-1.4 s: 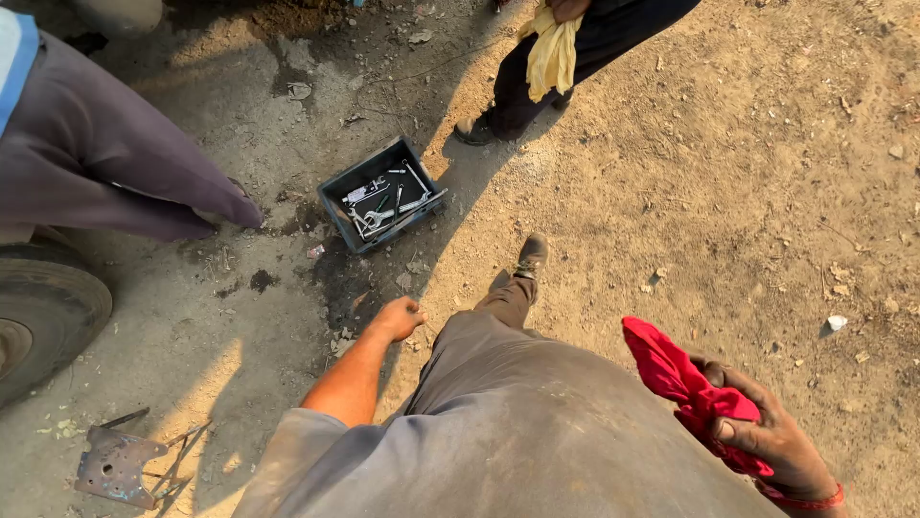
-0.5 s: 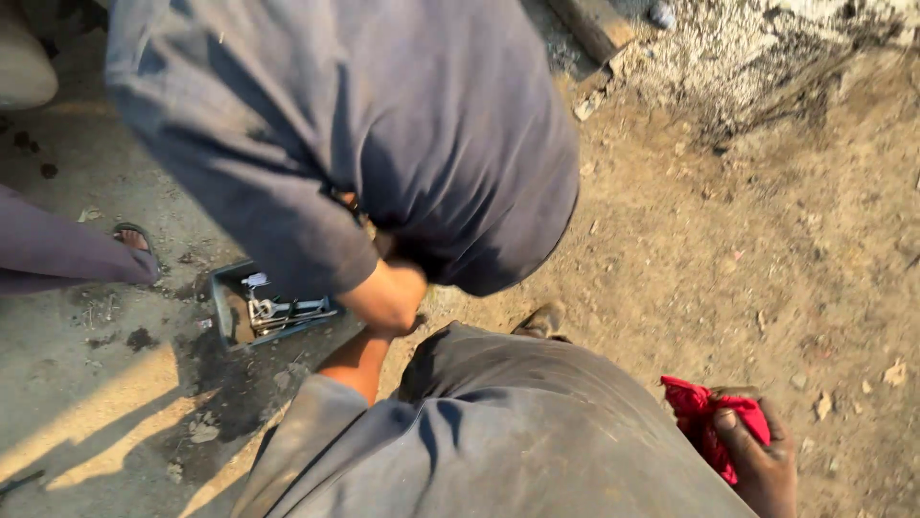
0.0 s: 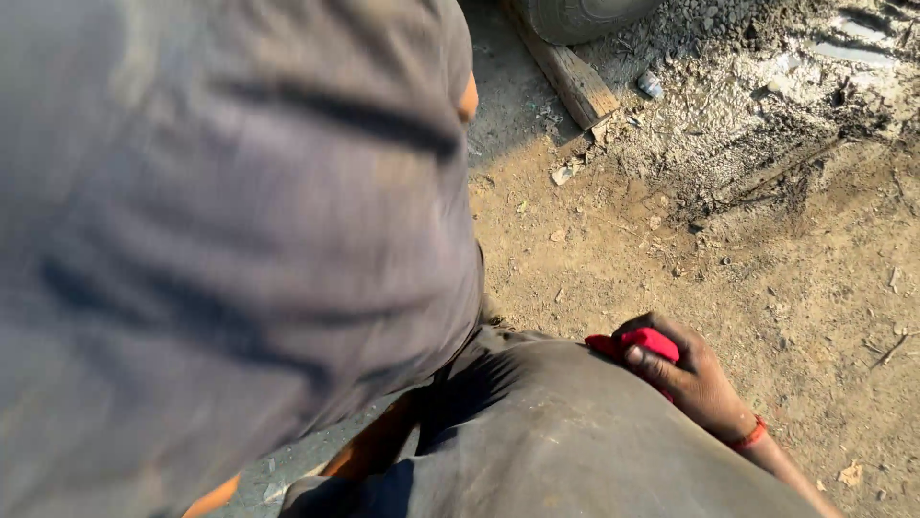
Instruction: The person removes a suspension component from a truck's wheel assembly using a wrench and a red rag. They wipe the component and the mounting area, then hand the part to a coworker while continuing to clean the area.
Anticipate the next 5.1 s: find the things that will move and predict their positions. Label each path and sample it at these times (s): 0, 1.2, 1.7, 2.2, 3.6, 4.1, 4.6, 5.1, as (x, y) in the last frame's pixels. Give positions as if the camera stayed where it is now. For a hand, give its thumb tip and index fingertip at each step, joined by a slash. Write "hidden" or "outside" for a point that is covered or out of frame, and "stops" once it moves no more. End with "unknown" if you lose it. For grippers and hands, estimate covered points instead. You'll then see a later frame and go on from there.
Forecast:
red rag: (643, 344) (601, 28) (576, 23) outside outside outside outside (362, 3)
left hand: (527, 340)/(517, 328) (545, 266)/(535, 270) (557, 159)/(552, 162) (534, 127)/(538, 142) (570, 49)/(588, 71) (513, 76)/(536, 94) (457, 102)/(473, 96) (428, 136)/(437, 136)
right hand: (624, 352)/(621, 340) (602, 45)/(575, 28) (582, 37)/(566, 30) outside outside outside outside (365, 18)/(367, 7)

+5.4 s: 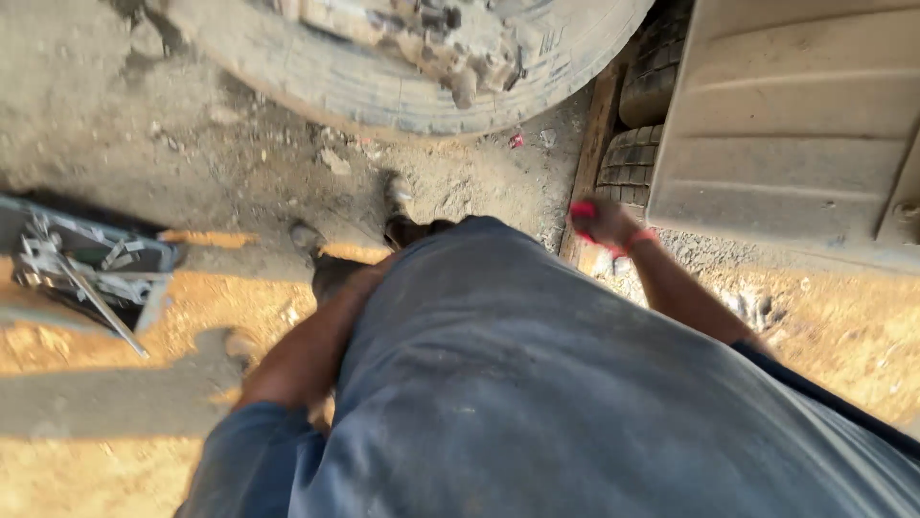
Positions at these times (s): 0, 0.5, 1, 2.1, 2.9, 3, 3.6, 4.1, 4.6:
red rag: (582, 213) (544, 263) (541, 261) (543, 238) (539, 247) (538, 246) (545, 251) (443, 184) (338, 253)
left hand: (419, 270)/(421, 258) (395, 263)/(407, 266) (386, 263)/(387, 260) (399, 260)/(400, 260) (411, 252)/(421, 255) (415, 257)/(421, 256) (319, 241)/(311, 244) (450, 156)/(452, 122) (328, 235)/(321, 217)
right hand: (569, 224)/(572, 221) (528, 268)/(536, 260) (519, 266)/(528, 259) (527, 247)/(536, 239) (527, 258)/(533, 248) (525, 257)/(531, 248) (529, 261)/(539, 250) (481, 208)/(464, 136) (542, 120)/(544, 111)

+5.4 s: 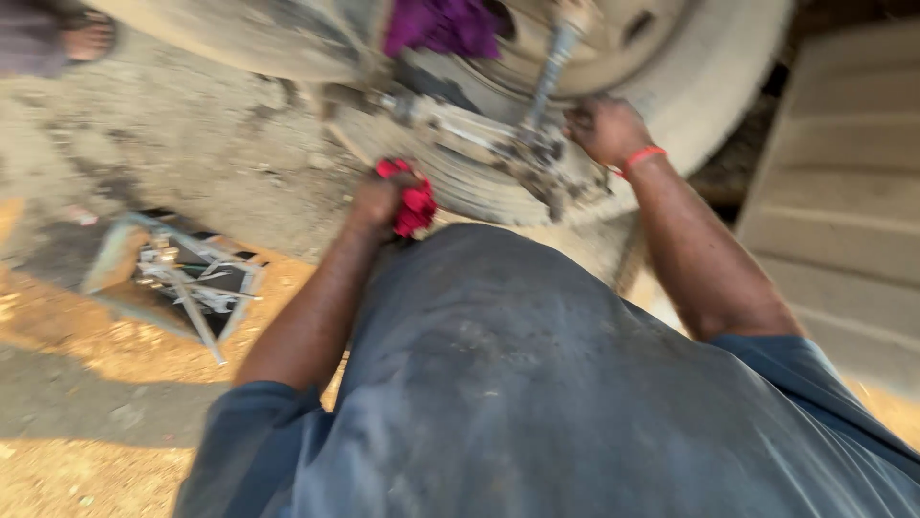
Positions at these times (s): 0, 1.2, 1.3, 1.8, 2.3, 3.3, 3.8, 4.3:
red rag: (410, 200) (363, 243) (361, 243) (360, 241) (365, 233) (369, 251) (363, 254) (363, 239)
bunch of metal bolts: hidden hidden hidden (580, 138) (634, 175) (601, 136) (569, 126) (618, 155)
left hand: (415, 181)/(412, 165) (365, 223)/(362, 212) (362, 223)/(358, 214) (360, 222)/(356, 211) (368, 213)/(366, 201) (371, 229)/(367, 217) (364, 234)/(360, 224) (365, 220)/(362, 208)
right hand: (567, 130)/(575, 117) (573, 141)/(574, 129) (576, 143)/(576, 133) (594, 132)/(597, 124) (628, 144)/(625, 142) (572, 138)/(576, 130) (563, 134)/(564, 127) (636, 121)/(639, 118)

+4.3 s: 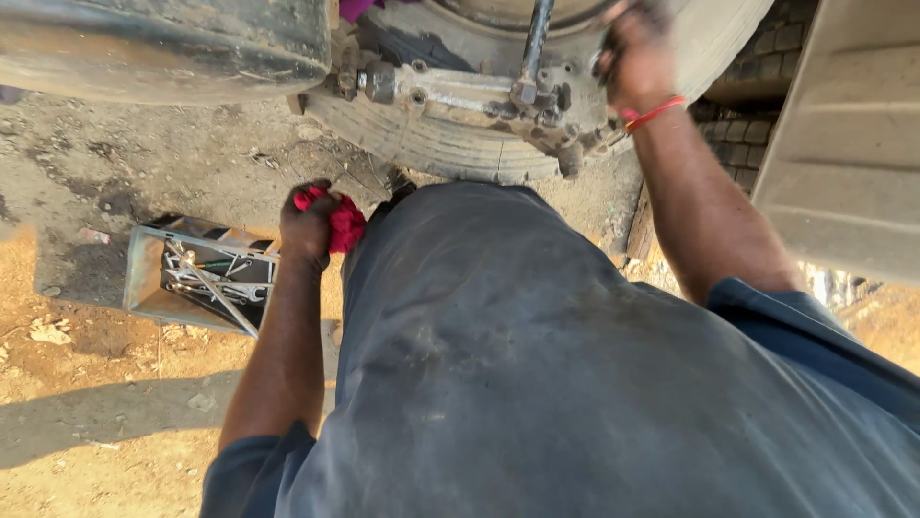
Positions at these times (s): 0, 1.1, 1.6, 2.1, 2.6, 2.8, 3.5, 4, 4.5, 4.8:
red rag: (339, 220) (355, 258) stops
bunch of metal bolts: (604, 60) (544, 61) (526, 74) (651, 67) (612, 49) (616, 48) (633, 33) (633, 94) (637, 80) (616, 101)
left hand: (335, 199)/(329, 186) (347, 238)/(341, 229) stops
right hand: (621, 11)/(624, 6) (531, 87)/(537, 73) (515, 96)/(518, 74) (639, 29)/(652, 34) (584, 69)/(591, 58) (589, 60)/(597, 53) (605, 35)/(624, 18) (600, 110)/(603, 92) (606, 88)/(617, 83) (585, 114)/(592, 99)

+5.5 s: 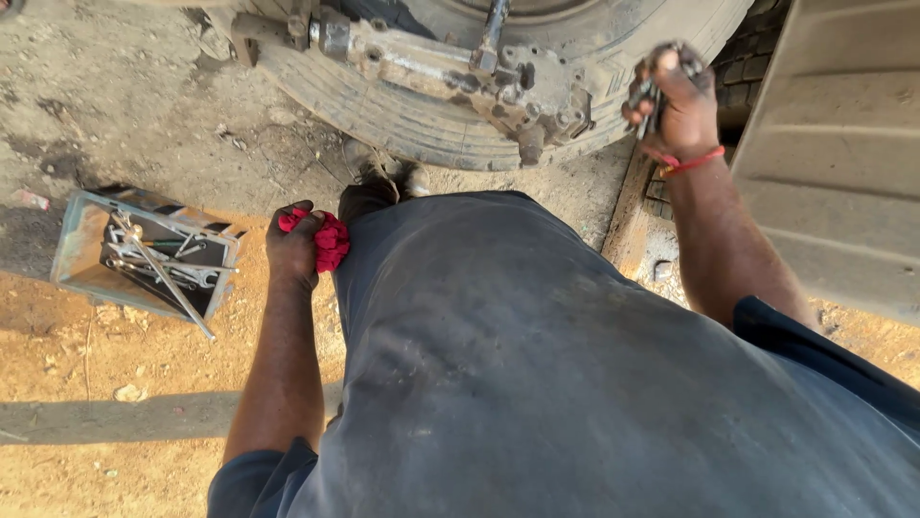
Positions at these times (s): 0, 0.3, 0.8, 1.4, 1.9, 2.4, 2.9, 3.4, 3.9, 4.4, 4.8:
red rag: (325, 237) (325, 235) (342, 233) (325, 237) outside outside outside outside outside outside outside
bunch of metal bolts: (654, 95) (610, 117) (601, 99) outside outside hidden hidden hidden hidden hidden hidden
left hand: (317, 215)/(310, 207) (317, 213)/(310, 203) (332, 207)/(323, 201) (317, 220)/(308, 211) (51, 48)/outside outside outside (66, 21)/outside outside outside outside
right hand: (654, 59)/(651, 64) (583, 102)/(594, 97) (564, 110)/(588, 90) outside outside unknown

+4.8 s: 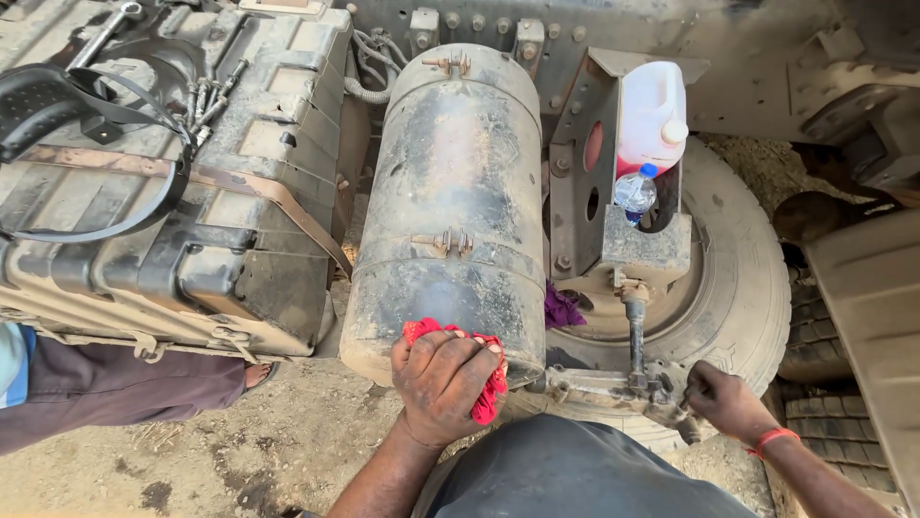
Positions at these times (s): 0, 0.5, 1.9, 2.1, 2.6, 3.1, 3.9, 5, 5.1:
red rag: (471, 366) (478, 364) (496, 366) (545, 434) (529, 485) (566, 486) (724, 409) (741, 399) (763, 390)
grey metal cylinder component with rod end: (621, 391) (621, 391) (621, 391) (621, 391) (670, 397) (671, 434) (711, 394) (773, 406) (782, 406)
left hand: (496, 367)/(498, 351) (510, 370)/(509, 360) (538, 394)/(525, 372) (567, 438)/(565, 423) (543, 469)/(532, 461) (582, 488)/(575, 435) (744, 406)/(742, 357) (765, 400)/(762, 353) (792, 397)/(786, 348)
right hand: (693, 392)/(699, 388) (681, 214)/(679, 216) unknown

